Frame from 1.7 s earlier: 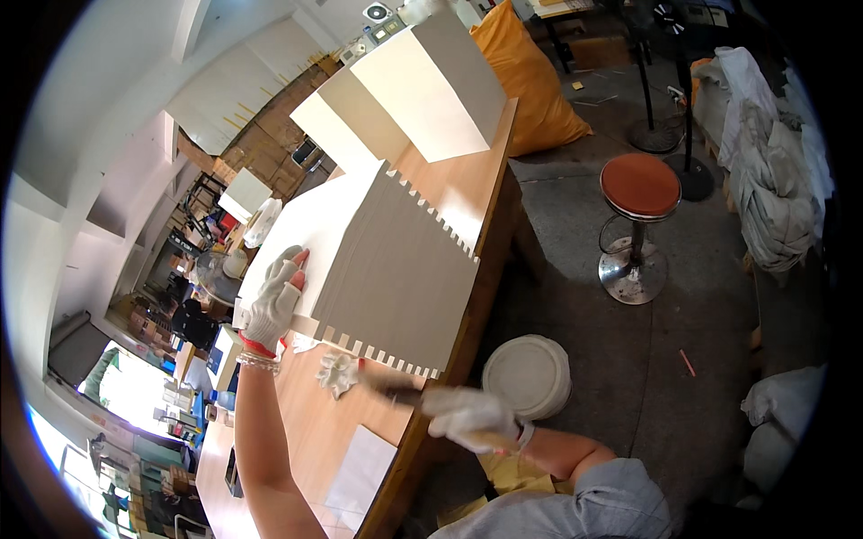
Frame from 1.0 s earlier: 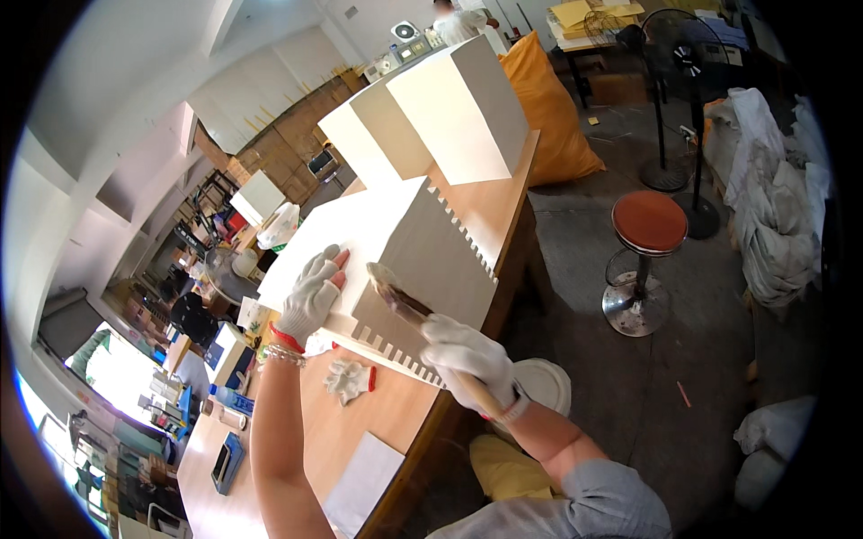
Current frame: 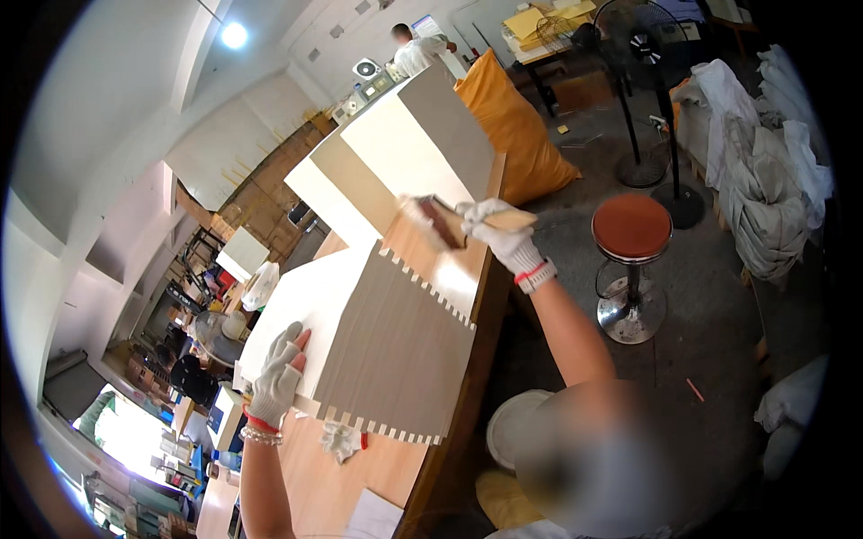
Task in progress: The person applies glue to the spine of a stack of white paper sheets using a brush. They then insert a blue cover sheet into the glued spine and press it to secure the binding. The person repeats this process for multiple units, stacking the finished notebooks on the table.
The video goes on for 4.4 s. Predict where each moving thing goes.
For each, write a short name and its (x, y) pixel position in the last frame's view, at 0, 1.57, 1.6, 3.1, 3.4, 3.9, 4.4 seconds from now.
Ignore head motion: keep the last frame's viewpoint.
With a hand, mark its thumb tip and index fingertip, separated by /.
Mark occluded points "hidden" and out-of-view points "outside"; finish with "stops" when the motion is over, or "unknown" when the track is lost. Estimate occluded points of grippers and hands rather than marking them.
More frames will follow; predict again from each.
wide wooden glue brush: (452, 222) (528, 286) (531, 299) (475, 390) (488, 370) (469, 430) (462, 473)
left hand: (300, 358)/(303, 337) (247, 377)/(247, 354) (238, 387)/(238, 363) outside outside outside outside
right hand: (463, 226)/(468, 222) (539, 301)/(545, 296) (551, 307)/(557, 300) (505, 381)/(506, 379) (521, 368)/(521, 367) (499, 425)/(494, 423) (492, 453)/(489, 448)

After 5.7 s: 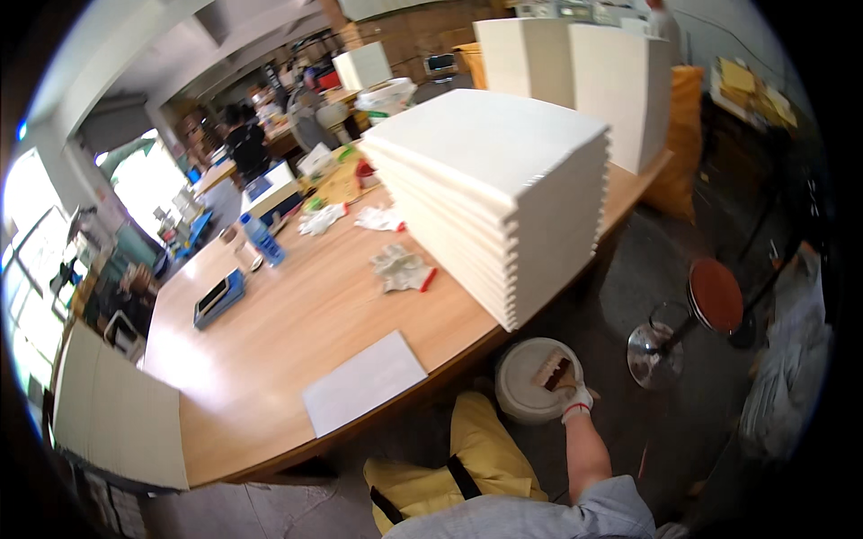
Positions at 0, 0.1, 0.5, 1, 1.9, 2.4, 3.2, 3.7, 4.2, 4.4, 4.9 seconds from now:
loose grey glove with red cuff: (403, 269) (403, 269) (403, 269) (403, 269) (403, 269) (403, 269) (443, 295) (445, 294) (442, 303) (444, 302) (450, 301)
white paper pad: (485, 137) (485, 137) (485, 137) (485, 137) (485, 137) (485, 137) (487, 133) (484, 119) (372, 219) (308, 299) (331, 335)
blue cover strip with white back: (364, 383) (364, 383) (364, 383) (364, 383) (345, 394) (352, 393) stops
left hand: (367, 490)/(366, 487) (363, 494)/(362, 492) (353, 506)/(352, 506) (348, 535)/(345, 534) (323, 445)/(309, 438) (301, 433)/(287, 416) (468, 176)/(455, 153) (455, 118)/(477, 128) (290, 260)/(304, 245) (257, 344)/(264, 317) (289, 368)/(291, 367)
right hand: (572, 385)/(570, 384) (553, 406)/(556, 406) (549, 485)/(557, 481) (532, 451)/(539, 445) (411, 400)/(407, 374) (395, 297)/(390, 285) (439, 331)/(446, 330) (443, 327)/(450, 329) (437, 264)/(419, 269) (365, 273)/(360, 285) (375, 326)/(379, 325)

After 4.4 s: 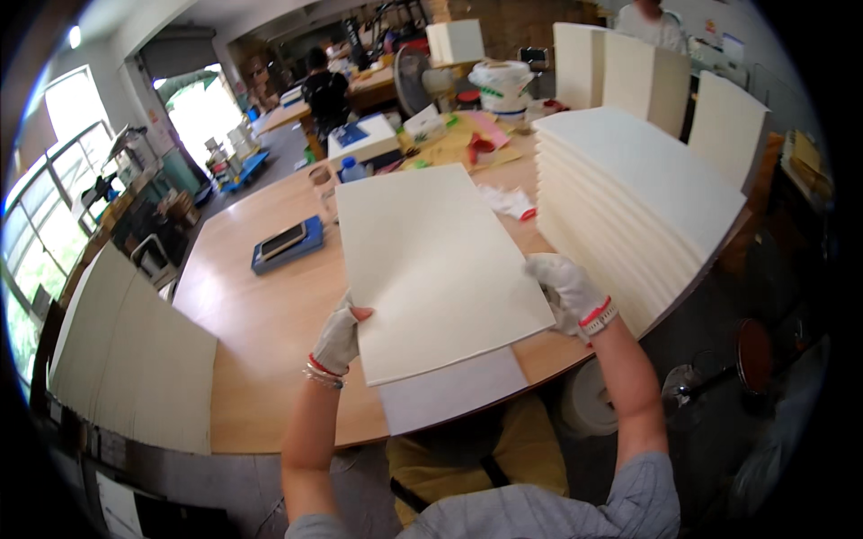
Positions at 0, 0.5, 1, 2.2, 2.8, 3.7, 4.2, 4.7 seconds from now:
loose grey glove with red cuff: (573, 304) (576, 304) (576, 304) (576, 304) (576, 304) (576, 304) (380, 393) (470, 360)
white paper pad: (434, 269) (427, 311) (427, 311) (426, 308) (426, 303) (422, 296) stops
blue cover strip with white back: (453, 391) (453, 391) (453, 391) (453, 391) (470, 387) (449, 357) (454, 351) (438, 358)
left hand: (370, 312)/(378, 280) (377, 339)/(375, 337) (391, 414)/(371, 385) (392, 411)/(373, 382) (416, 414)/(422, 373) (404, 368)/(461, 340) (414, 364)/(464, 346) (405, 372)/(462, 349)
right hand: (530, 260)/(512, 269) (487, 312)/(486, 311) (488, 317)/(489, 312) (484, 313)/(493, 309) (487, 341)/(490, 340) (512, 319)/(515, 298) (396, 412)/(394, 398) (489, 379)/(473, 362)

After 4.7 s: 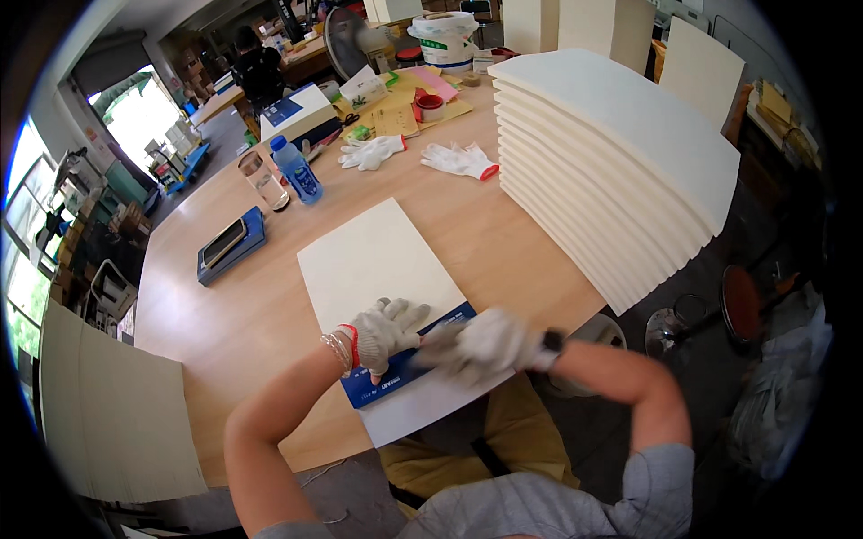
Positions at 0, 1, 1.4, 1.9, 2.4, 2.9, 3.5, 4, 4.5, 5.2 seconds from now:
loose grey glove with red cuff: (445, 349) (551, 267) stops
white paper pad: (378, 279) (297, 349) (248, 408) (237, 401) stops
white paper pad: (627, 115) (627, 115) (627, 115) (627, 115) (639, 118) (635, 107) (441, 238) (386, 297) stops
blue cover strip with white back: (409, 361) (311, 418) (266, 473) (250, 473) stops
left hand: (376, 374)/(434, 338) (305, 419)/(306, 434) (261, 474)/(247, 482) (236, 452)/(214, 445) (632, 151)/(644, 181) (643, 105)/(649, 128) (355, 291)/(366, 263) (339, 339)/(339, 337) (375, 416)/(344, 390) (375, 418)/(348, 392)
right hand: (469, 369)/(448, 354) (357, 326)/(369, 327) (278, 411)/(285, 390) (395, 313)/(394, 300) (514, 284)/(514, 286) (515, 287)/(512, 286) (560, 230)/(538, 228) (450, 287)/(452, 284) (449, 293)/(452, 287) (453, 297)/(462, 290)

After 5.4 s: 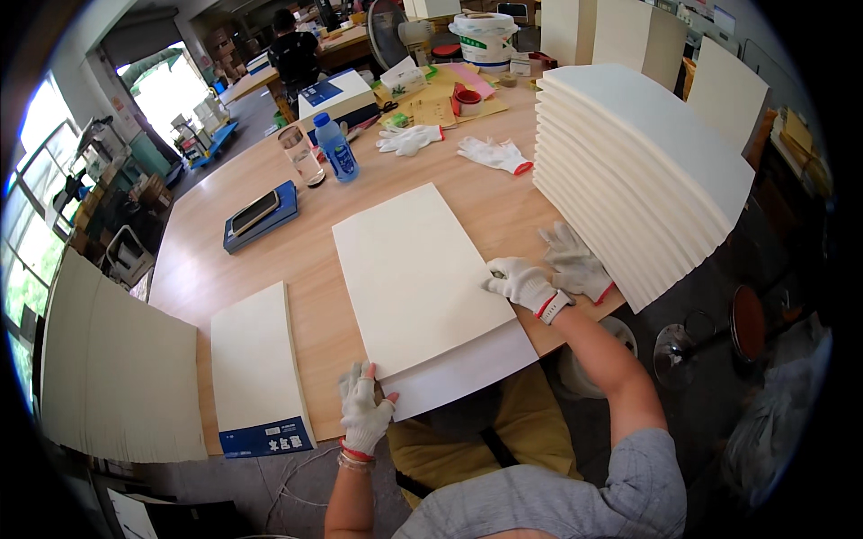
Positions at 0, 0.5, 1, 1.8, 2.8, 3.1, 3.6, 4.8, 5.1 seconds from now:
loose grey glove with red cuff: (576, 261) (576, 261) (576, 261) (374, 376) (571, 262) stops
white paper pad: (417, 279) (415, 273) (410, 267) (413, 255) (405, 276) (380, 275) (248, 378) (249, 370) (249, 370)
blue cover strip with white back: (460, 371) (472, 365) (433, 336) (454, 328) (430, 330) (389, 339) (257, 445) stops
left hand: (394, 396)/(368, 365) (418, 400)/(417, 352) (390, 356)/(374, 347) (410, 335)/(460, 319) (420, 343)/(430, 353) (387, 340)/(390, 356) (255, 441)/(228, 454) (654, 190)/(653, 190) (668, 175)/(665, 145)
right hand: (482, 283)/(492, 277) (490, 311)/(492, 310) (474, 317)/(490, 307) (386, 391)/(376, 383) (461, 253)/(464, 275) (430, 240)/(426, 241) (286, 356)/(297, 337) (538, 268)/(535, 267) (533, 270)/(531, 268)

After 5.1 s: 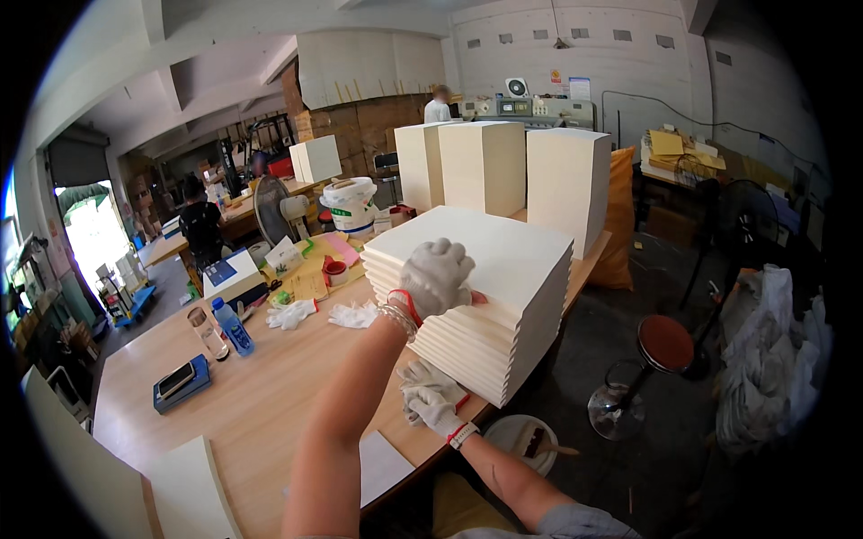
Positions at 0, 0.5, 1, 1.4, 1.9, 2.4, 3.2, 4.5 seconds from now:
white paper pad: (475, 252) (467, 240) (358, 358) (322, 429) (322, 430) (320, 430) (315, 428) (314, 413)
blue cover strip with white back: (380, 465) (380, 465) (380, 465) (380, 465) (380, 465) (380, 465) (380, 465) (338, 463)
left hand: (471, 292)/(463, 269) (458, 245)/(474, 251) (288, 388)/(297, 372) (275, 457)/(277, 454) (298, 504)/(277, 490) (317, 521)/(281, 493) (319, 518)/(282, 488) (303, 477)/(319, 433)
right hand: (407, 401)/(405, 401) (406, 404)/(406, 405) (419, 350)/(399, 358) (365, 413)/(368, 413) (363, 416)/(368, 414) (363, 416)/(368, 413) (362, 417)/(371, 413) (369, 430)/(376, 414)

